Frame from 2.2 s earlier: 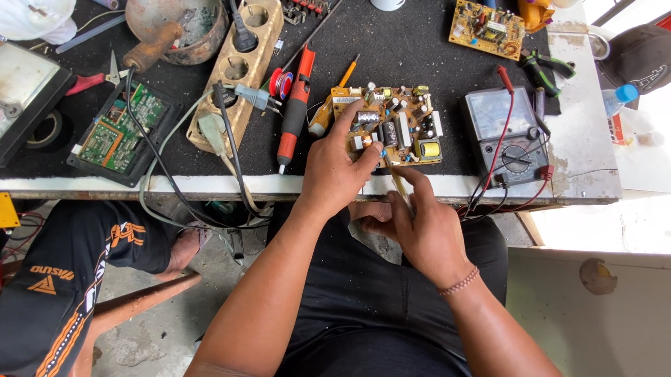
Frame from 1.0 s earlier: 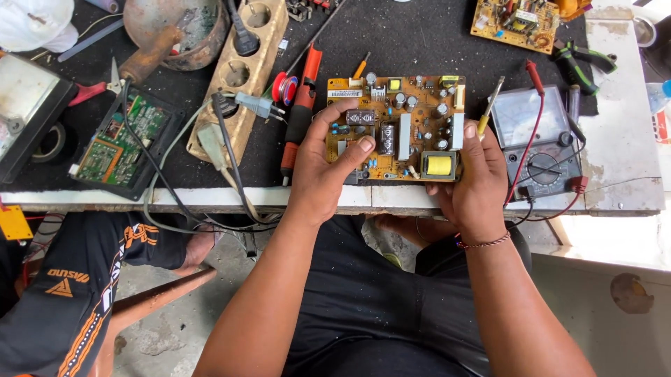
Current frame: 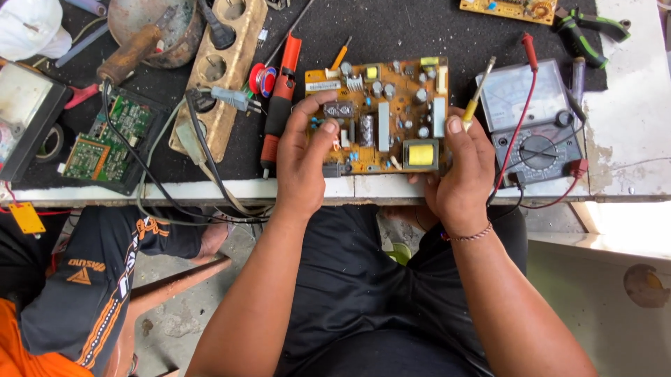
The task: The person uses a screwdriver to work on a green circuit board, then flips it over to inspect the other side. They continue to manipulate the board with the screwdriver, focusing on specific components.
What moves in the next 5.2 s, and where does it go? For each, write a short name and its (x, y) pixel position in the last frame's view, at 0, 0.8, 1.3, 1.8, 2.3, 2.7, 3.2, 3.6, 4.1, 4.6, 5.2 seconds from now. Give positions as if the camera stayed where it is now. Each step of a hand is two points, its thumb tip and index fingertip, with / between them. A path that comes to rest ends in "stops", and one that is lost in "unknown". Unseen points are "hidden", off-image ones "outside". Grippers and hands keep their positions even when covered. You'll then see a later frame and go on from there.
yellow-brown power supply board: (377, 116) (368, 111) (371, 100) (369, 100) (368, 99) (368, 99) (365, 100) (365, 100) (360, 99) (356, 102) (365, 97)
slim yellow-handled screwdriver: (472, 107) (454, 110) (456, 103) stops
left hand: (336, 125)/(333, 96) (332, 149)/(323, 109) (331, 149)/(336, 135) (323, 148)/(331, 131) (330, 140)/(335, 116) (331, 141)/(334, 108) (325, 138)/(329, 108) (320, 139)/(328, 113) (315, 136)/(323, 112) (294, 123)/(315, 107) (320, 124)/(323, 102)
right hand: (454, 128)/(434, 111) (432, 122)/(442, 88) (438, 117)/(452, 82) (440, 116)/(452, 83) (436, 115)/(447, 82) (435, 114)/(445, 82) (434, 114)/(445, 81) (435, 114)/(446, 81) (436, 114)/(444, 80) (435, 117)/(443, 82) (438, 118)/(449, 83)

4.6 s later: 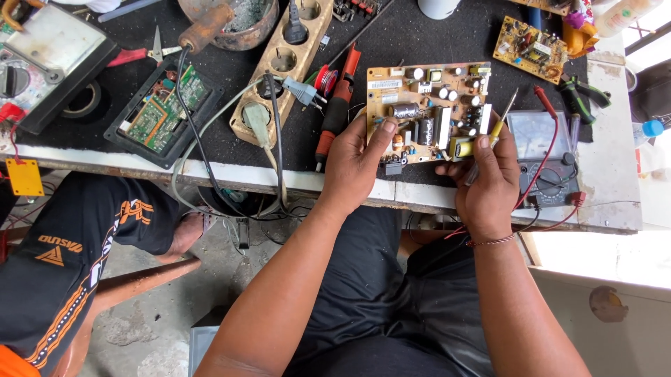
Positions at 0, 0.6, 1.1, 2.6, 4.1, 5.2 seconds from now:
left hand: (390, 120)/(395, 110) (401, 126)/(396, 109) (416, 126)/(400, 114) (404, 130)/(401, 114) (394, 118)/(392, 102) (409, 126)/(396, 108)

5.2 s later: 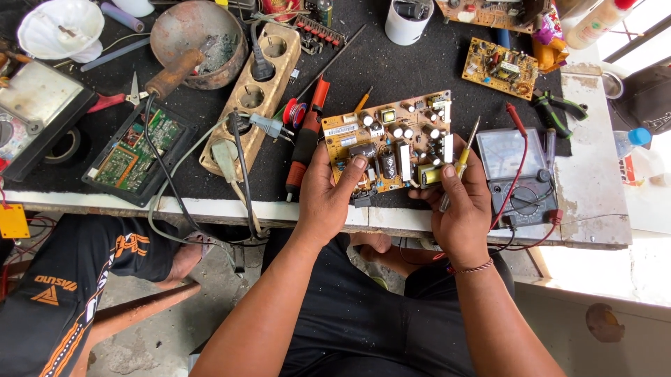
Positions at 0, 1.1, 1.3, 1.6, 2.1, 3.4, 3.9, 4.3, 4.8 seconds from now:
left hand: (367, 159)/(356, 141) (374, 161)/(360, 143) (374, 160)/(360, 143) (373, 161)/(359, 142) (373, 163)/(355, 140) (370, 155)/(352, 136) (380, 157)/(345, 135) (377, 158)/(343, 131) (372, 163)/(341, 133)

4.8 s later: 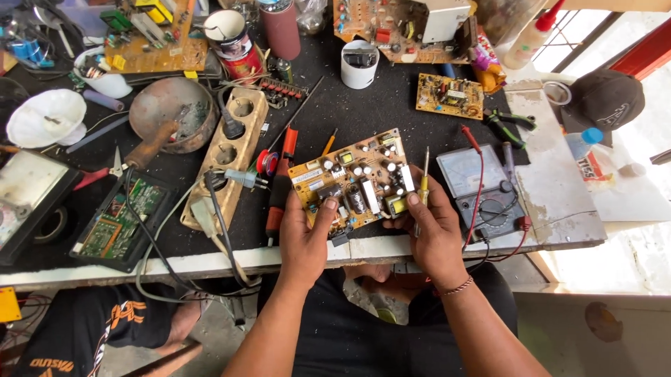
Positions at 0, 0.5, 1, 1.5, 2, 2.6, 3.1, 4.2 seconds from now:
left hand: (339, 200)/(311, 175) (340, 199)/(313, 174) (340, 197)/(312, 171) (340, 198)/(312, 173) (338, 200)/(315, 174) (337, 201)/(319, 177) (350, 211)/(321, 179) (354, 207)/(312, 178)

